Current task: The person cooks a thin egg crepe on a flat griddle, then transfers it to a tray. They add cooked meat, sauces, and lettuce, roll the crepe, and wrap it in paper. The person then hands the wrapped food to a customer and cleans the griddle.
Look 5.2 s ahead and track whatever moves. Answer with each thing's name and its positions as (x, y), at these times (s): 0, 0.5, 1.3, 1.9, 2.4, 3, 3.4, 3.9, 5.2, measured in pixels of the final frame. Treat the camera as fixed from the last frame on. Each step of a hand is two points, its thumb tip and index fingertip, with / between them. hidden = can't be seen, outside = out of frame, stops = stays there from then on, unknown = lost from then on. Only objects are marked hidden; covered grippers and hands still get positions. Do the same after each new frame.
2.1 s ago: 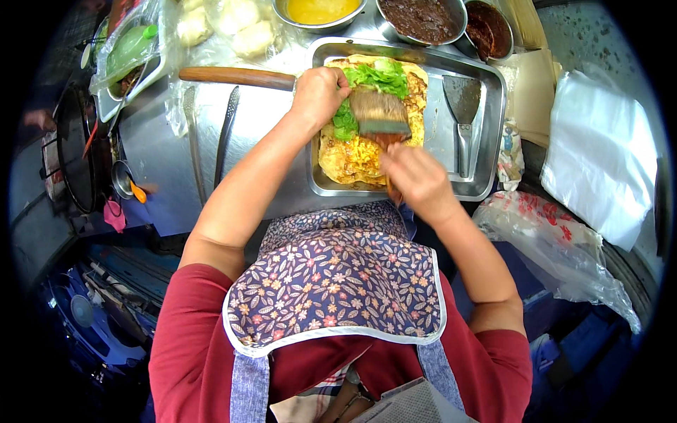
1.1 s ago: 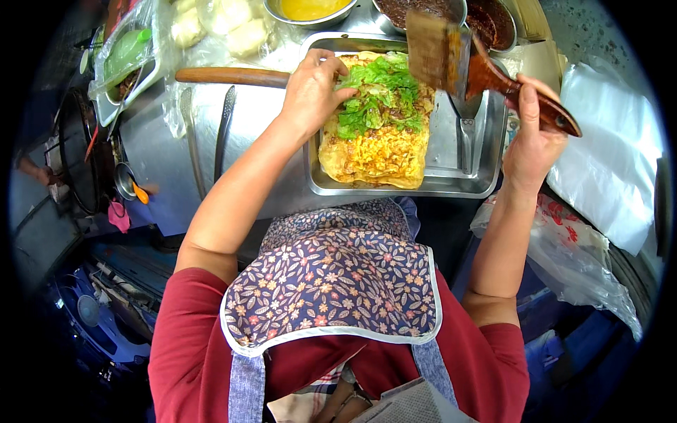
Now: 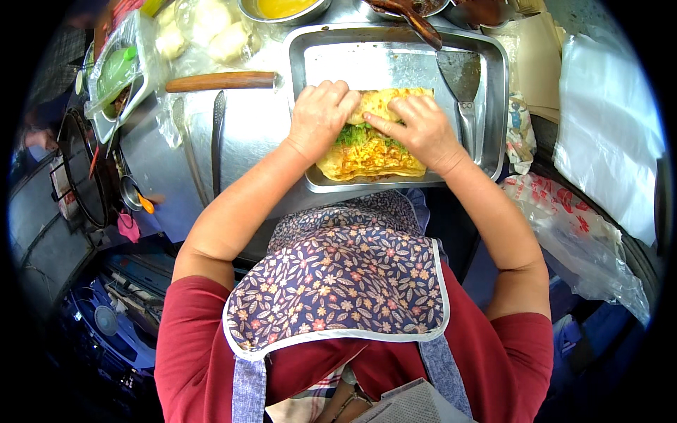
egg crepe with lettuce filling: (372, 129) (369, 135) (365, 137) (372, 114) (373, 106) (368, 96) (373, 104) (335, 109) (335, 109)
left hand: (345, 109)/(351, 98) (354, 117)/(358, 98) (353, 141)/(352, 114) (352, 131)/(350, 103) (349, 128)/(352, 105) (349, 106)/(345, 49) (351, 129)/(361, 77) (472, 84)/(467, 66) (381, 98)/(387, 91)
right hand: (395, 128)/(370, 113) (393, 123)/(378, 101) (384, 139)/(378, 119) (392, 118)/(389, 111) (398, 117)/(399, 90) (411, 121)/(415, 115) (405, 121)/(415, 99) (426, 133)/(437, 113) (414, 120)/(408, 101)

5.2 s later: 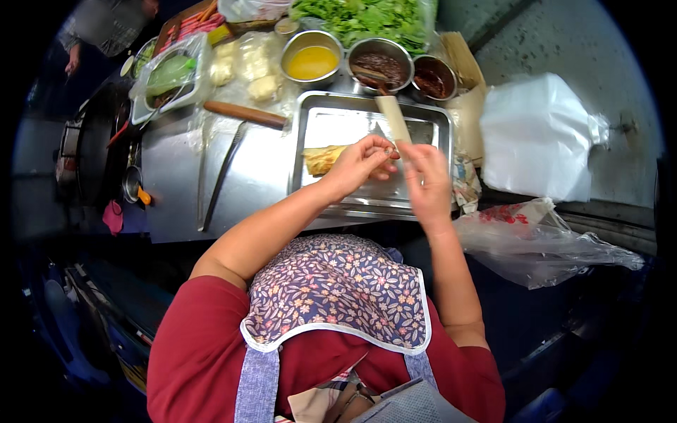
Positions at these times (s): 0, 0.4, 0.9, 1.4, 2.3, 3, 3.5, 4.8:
egg crepe with lettuce filling: (332, 160) (332, 160) (332, 160) (332, 160) (332, 160) (332, 160) (351, 128) (304, 109)
brown paper sleeve: (394, 123) (350, 142) (369, 140) (244, 168) (168, 193) (234, 158) (264, 158) (280, 168)
metal tongs: (215, 174) (215, 174) (215, 174) (215, 174) (252, 165) (393, 227) (382, 173) (351, 166)
left hand: (386, 149)/(390, 147) (255, 155)/(267, 148) (269, 167)/(282, 160) (269, 167)/(277, 158) (157, 198)/(160, 189) (220, 155)/(226, 146) (245, 158)/(250, 148) (276, 150)/(262, 106)
right hand: (409, 166)/(406, 150) (334, 153)/(335, 138) (389, 145)/(396, 144) (257, 187)/(256, 172) (248, 201)/(259, 173) (399, 248)/(393, 245) (387, 192)/(383, 181) (371, 230)/(376, 185)

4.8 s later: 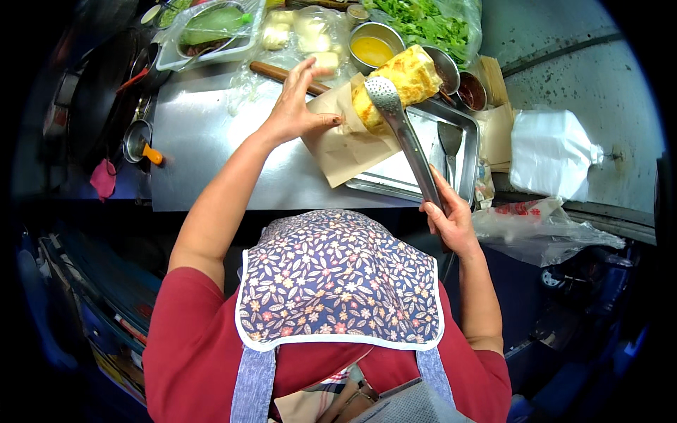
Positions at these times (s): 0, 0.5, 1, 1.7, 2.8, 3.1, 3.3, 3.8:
egg crepe with lettuce filling: (396, 88) (396, 107) (378, 96) (339, 92) (298, 103) stops
brown paper sleeve: (347, 137) (379, 149) (398, 142) (341, 146) (263, 110) stops
metal tongs: (410, 148) (431, 173) (443, 164) (439, 147) stops
thin clear plastic carry bag: hidden hidden hidden hidden hidden (465, 134) (468, 130) (532, 145)
left hand: (338, 122)/(331, 76) (375, 156)/(381, 116) (376, 144)/(386, 114) (358, 127)/(347, 106) (453, 177)/(469, 154) (459, 170)/(468, 165) (443, 169)/(449, 166) (515, 135)/(526, 129)
right hand: (425, 207)/(431, 168) (470, 234)/(473, 181) (437, 206)/(447, 178) (366, 156)/(371, 122) (423, 199)/(424, 182) (421, 220)/(423, 207) (427, 226)/(432, 213) (433, 209)/(436, 193)

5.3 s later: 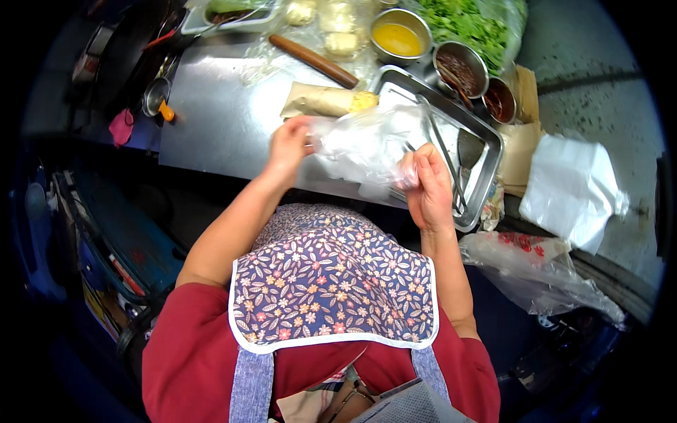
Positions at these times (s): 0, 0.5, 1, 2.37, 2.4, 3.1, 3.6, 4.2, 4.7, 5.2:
egg crepe with lettuce filling: (360, 103) (394, 134) (380, 191) (354, 170) (351, 168) (359, 14) outside outside hidden hidden
brown paper sleeve: (317, 102) (339, 113) (327, 163) (367, 128) (364, 126) (421, 26) outside outside hidden hidden
thin clear plastic carry bag: (362, 148) (294, 182) (306, 138) (368, 141) (364, 138) outside outside outside hidden hidden
left hand: (311, 125)/(316, 118) (255, 168)/(264, 168) (296, 123)/(308, 128) (347, 200)/(335, 189) (345, 196)/(333, 183) outside unknown
right hand: (418, 155)/(415, 165) (356, 127)/(343, 95) (333, 169)/(333, 153) (410, 121)/(421, 109) (405, 125)/(413, 114) (422, 62)/(426, 38) outside outside (479, 19)/(483, 14) (477, 32)/(475, 33)

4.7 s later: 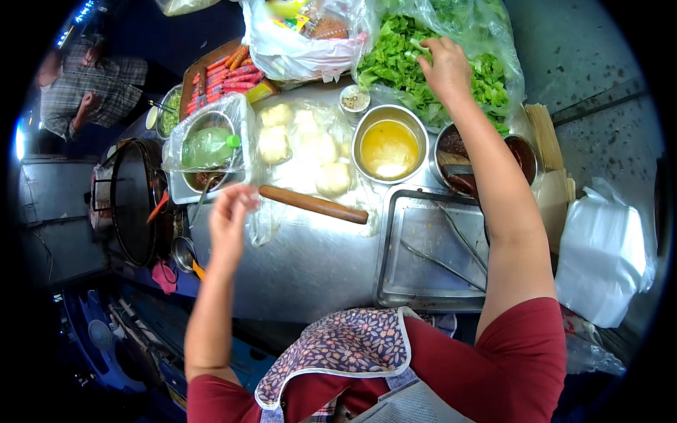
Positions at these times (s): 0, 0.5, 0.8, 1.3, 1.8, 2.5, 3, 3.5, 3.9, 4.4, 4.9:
left hand: (244, 194)/(248, 187) (275, 262)/(278, 258) (288, 268)/(291, 264) (294, 281)/(297, 276) (289, 290)/(293, 284) (234, 313)/(239, 307) (250, 291)/(254, 286) (305, 298)/(273, 244) (298, 302)/(267, 243) (295, 308)/(265, 248) (295, 308)/(263, 249)
right hand: (422, 57)/(424, 47) (433, 66)/(432, 68) (430, 74)/(430, 69) (436, 76)/(434, 75) (307, 178)/(298, 176) (200, 271)/(201, 263) (258, 291)/(257, 280) (344, 220)/(338, 205) (457, 76)/(455, 71) (508, 60)/(515, 60) (471, 75)/(472, 75)

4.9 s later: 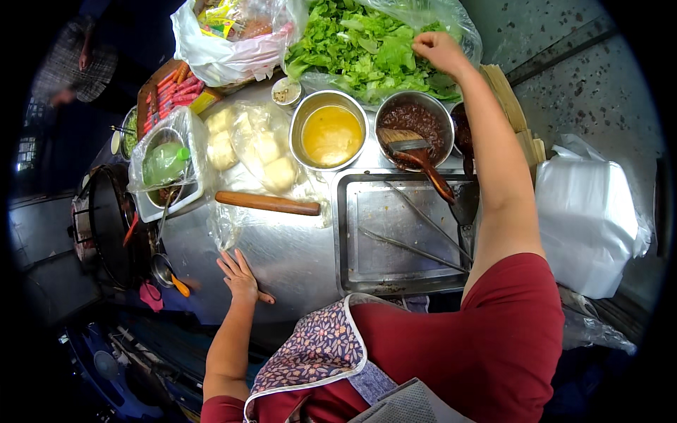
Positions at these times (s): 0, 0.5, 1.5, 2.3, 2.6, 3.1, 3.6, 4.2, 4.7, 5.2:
small lettuce leaf: hidden hidden (404, 66) (293, 263) (287, 240) hidden hidden hidden hidden hidden
left hand: (272, 304)/(232, 251) (271, 303)/(232, 250) (273, 300)/(235, 247) (281, 236)/(278, 236) (238, 241)/(250, 252) (209, 306)/(222, 306) (202, 271)/(193, 270) (285, 286)/(237, 240) (285, 290)/(235, 246) (285, 293)/(236, 247)
right hand: (410, 45)/(413, 45) (436, 10)/(429, 12) (393, 42)/(389, 47) (288, 250)/(294, 251) (295, 235)/(299, 241) (385, 78)/(382, 51) (371, 130)/(366, 106) (434, 21)/(436, 3) (389, 28)/(394, 16) unknown

